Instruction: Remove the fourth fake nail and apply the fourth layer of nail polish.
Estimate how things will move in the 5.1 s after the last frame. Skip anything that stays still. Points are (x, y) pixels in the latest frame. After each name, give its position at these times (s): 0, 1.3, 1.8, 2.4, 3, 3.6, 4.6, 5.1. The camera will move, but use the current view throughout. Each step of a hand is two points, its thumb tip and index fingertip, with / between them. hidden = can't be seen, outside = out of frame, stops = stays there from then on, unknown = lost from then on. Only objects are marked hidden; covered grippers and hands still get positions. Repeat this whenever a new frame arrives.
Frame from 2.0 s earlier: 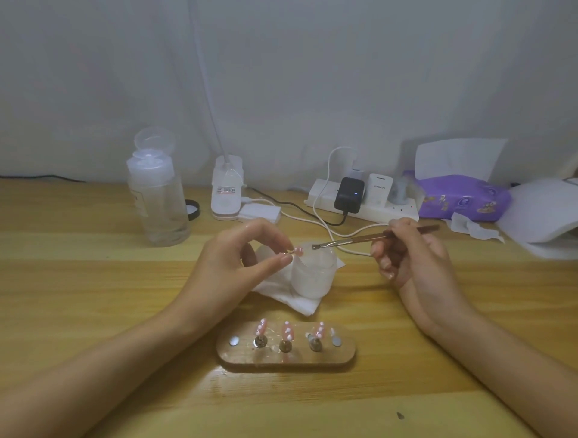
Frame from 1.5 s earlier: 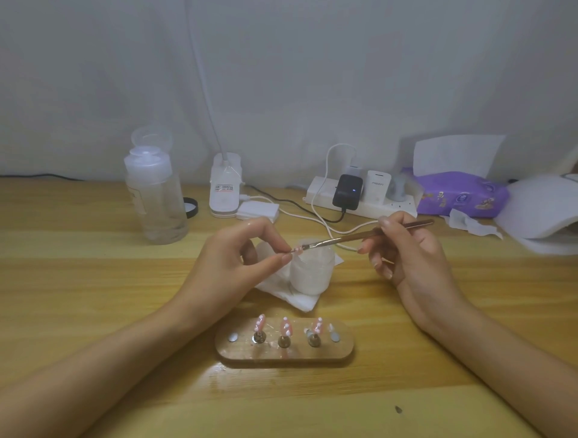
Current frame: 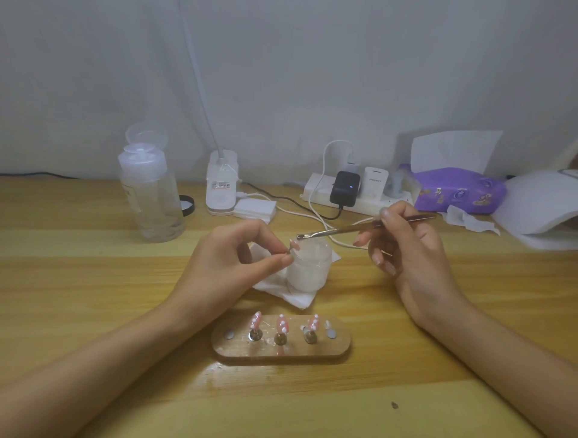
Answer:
right hand: (380, 208)/(383, 227) (388, 203)/(392, 221) (349, 213)/(357, 231) (362, 204)/(367, 224) (386, 208)/(388, 224) (383, 206)/(380, 224) (376, 211)/(373, 228) (379, 209)/(378, 225)

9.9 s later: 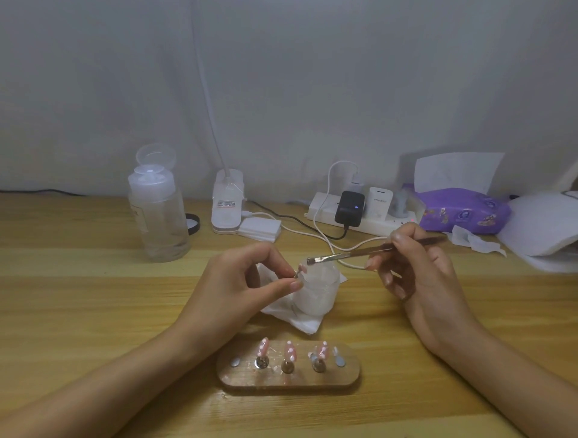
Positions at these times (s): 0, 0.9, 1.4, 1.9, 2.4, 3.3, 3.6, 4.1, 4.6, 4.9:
right hand: (393, 232)/(394, 250) (388, 231)/(392, 250) (388, 232)/(387, 249) (384, 233)/(384, 250) (384, 235)/(383, 251) (381, 235)/(385, 251) (384, 234)/(388, 251) (382, 234)/(385, 252) (387, 231)/(388, 250) (385, 237)/(388, 254)

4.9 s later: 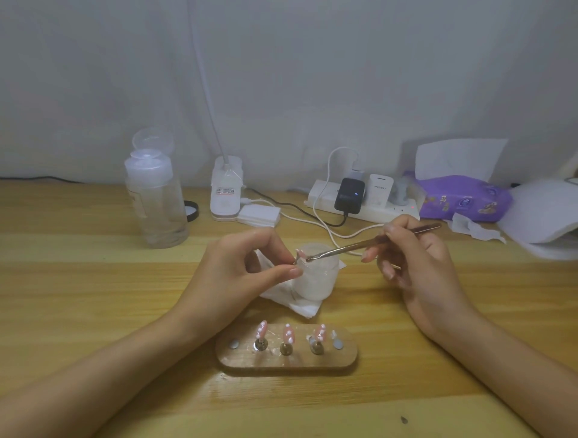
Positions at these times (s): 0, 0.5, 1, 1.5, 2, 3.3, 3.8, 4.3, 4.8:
thin brown nail brush: (374, 241) (403, 232) (409, 242) (416, 224) (370, 240) (369, 241) (375, 240) stops
right hand: (385, 223)/(387, 240) (415, 208)/(418, 226) (416, 229)/(410, 231) (418, 206)/(422, 212) (386, 218)/(392, 240) (386, 215)/(391, 239) (389, 219)/(394, 239) stops

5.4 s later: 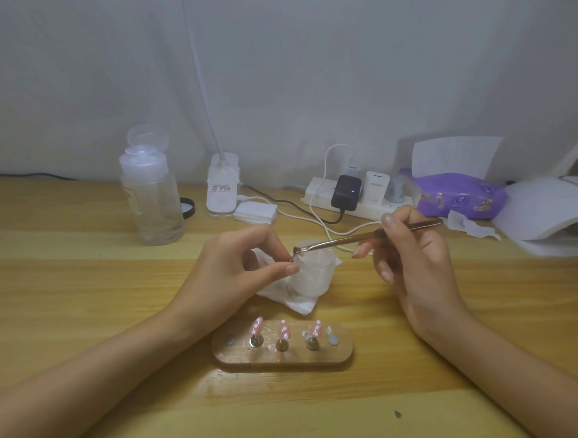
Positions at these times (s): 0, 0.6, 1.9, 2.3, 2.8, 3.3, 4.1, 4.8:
thin brown nail brush: (368, 236) (376, 235) (372, 238) (373, 235) (368, 236) (372, 238) (407, 226) (416, 226)
right hand: (386, 213)/(389, 236) (391, 214)/(397, 234) (383, 217)/(389, 236) (387, 215)/(395, 235) (382, 214)/(387, 237) (387, 216)/(391, 237) (415, 201)/(426, 219) (427, 214)/(425, 205)

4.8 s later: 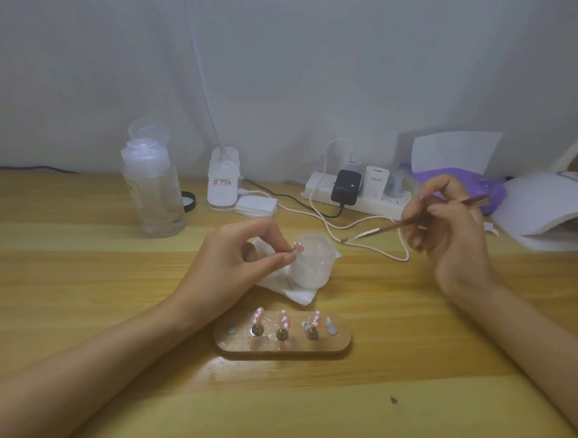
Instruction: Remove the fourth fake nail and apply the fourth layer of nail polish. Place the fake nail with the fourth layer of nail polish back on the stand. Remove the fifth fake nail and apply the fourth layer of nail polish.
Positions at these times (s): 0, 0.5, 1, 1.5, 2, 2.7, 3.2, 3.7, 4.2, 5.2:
thin brown nail brush: (415, 219) (324, 196) (302, 202) (360, 252) (364, 295) (365, 287) (370, 284) (399, 264) (471, 218) (380, 217)
pink polka-dot fake nail on metal holder: (296, 247) (286, 232) (282, 221) (342, 280) (337, 318) (348, 327) (351, 324) (348, 327) stops
oval wooden nail stand: (282, 334) (282, 334) (282, 334) (282, 334) (282, 334) (290, 339) stops
pink polka-dot fake nail on metal holder: (257, 321) (257, 321) (257, 321) (257, 321) (257, 321) (264, 335) (266, 334) (265, 331) (268, 336) (291, 233)
left hand: (293, 258)/(284, 261) (289, 240)/(261, 231) (274, 230)/(254, 225) (237, 157)/(264, 199) (242, 382)/(263, 281) (246, 373)/(264, 289) (249, 370)/(265, 290) (265, 372)/(270, 267) (274, 332)/(295, 260) (290, 235)/(284, 187)
right hand: (425, 208)/(424, 199) (300, 236)/(295, 229) (275, 234)/(276, 229) (333, 290)/(348, 297) (324, 335)/(337, 327) (332, 336)/(357, 337) (333, 335)/(351, 325) (376, 308)/(370, 285) (503, 202)/(453, 169) (391, 206)/(396, 218)

